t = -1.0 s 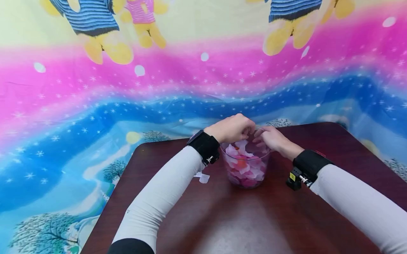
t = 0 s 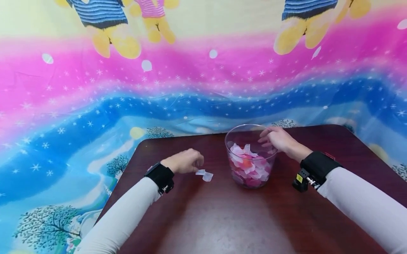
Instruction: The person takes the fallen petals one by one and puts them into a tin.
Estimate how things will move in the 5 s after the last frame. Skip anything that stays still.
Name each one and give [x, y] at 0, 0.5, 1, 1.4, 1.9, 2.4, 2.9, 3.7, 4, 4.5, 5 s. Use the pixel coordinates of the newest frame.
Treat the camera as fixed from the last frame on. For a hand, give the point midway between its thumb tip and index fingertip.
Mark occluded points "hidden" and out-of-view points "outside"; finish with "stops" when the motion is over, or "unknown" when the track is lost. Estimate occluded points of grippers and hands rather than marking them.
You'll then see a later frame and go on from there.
small white petal: [200, 172] [197, 173] [199, 150] [239, 133] [259, 139] hidden hidden hidden hidden hidden hidden
squarish white petal: [208, 177] [208, 177] [208, 177] [208, 177] [208, 177] [208, 177] [202, 169] [206, 144] [235, 130] [269, 136] hidden
left hand: [200, 168] [198, 175] [200, 152] [242, 135] [260, 135] [221, 136] [204, 170] [207, 149] [232, 134] [260, 139] [248, 134]

